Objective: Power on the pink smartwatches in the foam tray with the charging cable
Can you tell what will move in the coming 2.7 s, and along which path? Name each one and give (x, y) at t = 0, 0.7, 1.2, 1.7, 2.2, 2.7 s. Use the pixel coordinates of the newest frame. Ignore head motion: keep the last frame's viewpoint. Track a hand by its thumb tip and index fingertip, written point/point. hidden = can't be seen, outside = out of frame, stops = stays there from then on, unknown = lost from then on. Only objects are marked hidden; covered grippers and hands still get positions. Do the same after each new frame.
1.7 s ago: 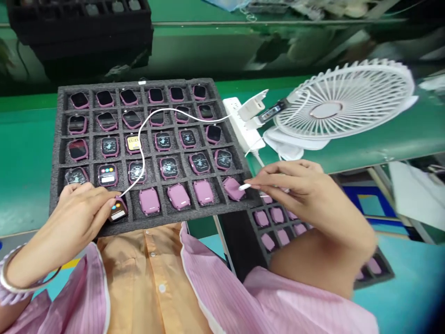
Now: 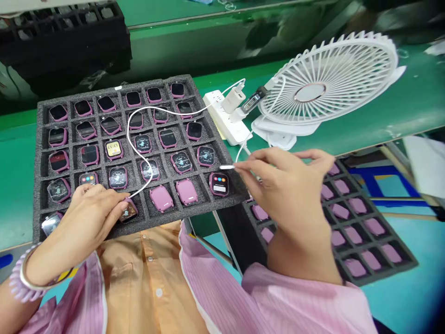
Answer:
white charging cable: (136, 111) (128, 116) (128, 117) (135, 119) (138, 116) (138, 111)
left hand: (127, 205)/(130, 207) (124, 201)/(127, 213) (127, 204)/(133, 206) (147, 201)/(150, 203) (158, 195)/(157, 194) (157, 194)/(159, 204)
right hand: (241, 160)/(237, 169) (202, 179)/(198, 188) (199, 176)/(195, 187) stops

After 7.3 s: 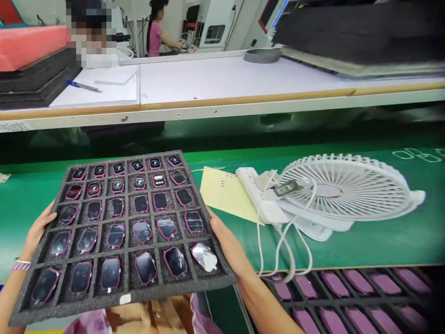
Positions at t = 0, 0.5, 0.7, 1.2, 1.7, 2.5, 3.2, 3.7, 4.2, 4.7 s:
dark foam tray of watches: (127, 223) (132, 222) (135, 223) (123, 220) (134, 220) (148, 225) stops
pink smartwatch: (79, 173) (81, 174) (82, 174) (86, 175) (90, 175) (99, 171) (115, 152) (122, 171) (118, 170) (116, 169)
pink smartwatch: (99, 170) (101, 171) (103, 171) (103, 172) (109, 172) (115, 172) (125, 164) (130, 166) (128, 167) (128, 169)
pink smartwatch: (138, 165) (139, 166) (139, 166) (128, 167) (139, 167) hidden hidden hidden hidden hidden
pink smartwatch: (155, 162) (155, 163) (147, 163) (132, 165) (154, 166) (170, 165) stops
clear elastic bands: hidden (228, 159) (197, 149) hidden hidden hidden hidden hidden hidden hidden
left hand: (62, 209)/(63, 201) (62, 212)/(61, 201) (65, 211)/(68, 200) (69, 210)/(75, 194) (66, 210)/(71, 193) (103, 173)/(95, 171) (112, 153)/(118, 156) (127, 175)/(127, 163) (124, 172)/(123, 162) (123, 170)/(122, 163)
right hand: (211, 218)/(197, 202) (200, 167)/(192, 167) (214, 146)/(212, 151) (148, 142)/(146, 137) (160, 153)/(168, 160) (117, 165)/(123, 168) (113, 163)/(124, 161) (130, 166)/(127, 158) (130, 168)/(125, 159) (130, 172)/(125, 161)

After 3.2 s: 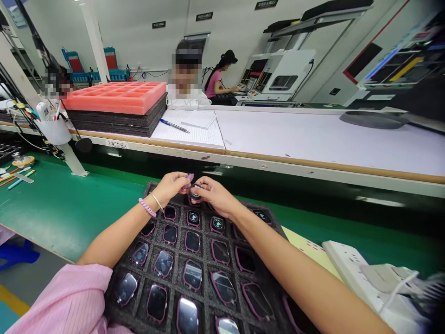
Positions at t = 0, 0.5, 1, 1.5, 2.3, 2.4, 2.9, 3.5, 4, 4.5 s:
pink smartwatch: (189, 179) (190, 198) (188, 197) (188, 196) (187, 196) (187, 196) (188, 196) (187, 196) (186, 196) (192, 196)
pink smartwatch: (195, 193) (204, 198) (205, 199) (205, 201) (204, 202) (204, 202) (204, 202) (204, 203) (204, 200) (209, 199)
left hand: (187, 180)/(190, 184) (196, 204)/(196, 192) (195, 201)/(194, 191) (196, 200)/(193, 191) (196, 199)/(193, 191) (195, 200)/(193, 191) (196, 201)/(193, 192) (195, 200)/(193, 192) (195, 200)/(191, 191) (196, 193)/(193, 190)
right hand: (185, 189)/(193, 189) (208, 199)/(199, 188) (211, 202)/(201, 190) (210, 205)/(200, 192) (211, 206)/(200, 192) (210, 206)/(199, 192) (211, 206)/(199, 193) (210, 208)/(199, 194) (208, 204)/(199, 191) (209, 198)/(203, 190)

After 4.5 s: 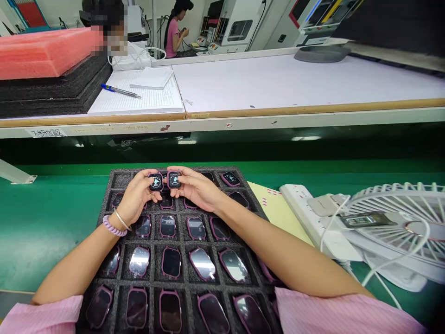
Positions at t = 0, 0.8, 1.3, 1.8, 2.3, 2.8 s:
left hand: (158, 178)/(157, 173) (163, 186)/(158, 173) (161, 189)/(157, 172) (160, 181)/(159, 173) (163, 185)/(160, 174) (164, 185)/(159, 173)
right hand: (174, 179)/(168, 170) (172, 187)/(169, 174) (175, 191)/(169, 173) (173, 180)/(171, 174) (172, 187)/(171, 174) (171, 186)/(169, 173)

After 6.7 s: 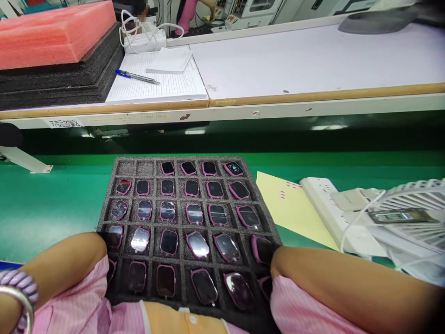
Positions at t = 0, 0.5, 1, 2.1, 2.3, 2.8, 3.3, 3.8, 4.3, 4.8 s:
pink smartwatch: hidden hidden (115, 93) (181, 111) (180, 111) (177, 110) (157, 61) (146, 81) stops
pink smartwatch: hidden hidden hidden (215, 107) (212, 106) (206, 105) (221, 62) (200, 74) (183, 83) (183, 82)

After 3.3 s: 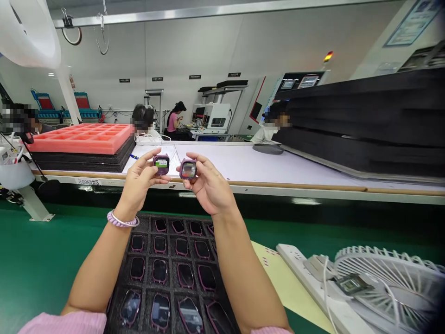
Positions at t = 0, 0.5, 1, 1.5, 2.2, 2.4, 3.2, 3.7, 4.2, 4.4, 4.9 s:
pink smartwatch: (161, 164) (155, 170) (153, 171) (154, 170) (156, 169) (154, 169) (155, 172) stops
pink smartwatch: (188, 170) (180, 173) (173, 174) (173, 174) (179, 171) (178, 171) (173, 175) stops
left hand: (158, 168)/(160, 150) (156, 178)/(154, 154) (163, 181)/(154, 157) (162, 183)/(154, 158) (160, 181)/(155, 157) (158, 180)/(153, 156) (166, 182)/(155, 161) (167, 182)/(155, 163) (160, 181)/(155, 165) stops
right hand: (191, 159)/(185, 154) (179, 176)/(177, 162) (172, 186)/(170, 164) (172, 186)/(170, 164) (176, 181)/(173, 160) (176, 181)/(173, 159) (172, 186)/(170, 163) (172, 182)/(168, 165) (173, 186)/(168, 166) (172, 185)/(168, 166) (171, 179)/(169, 166)

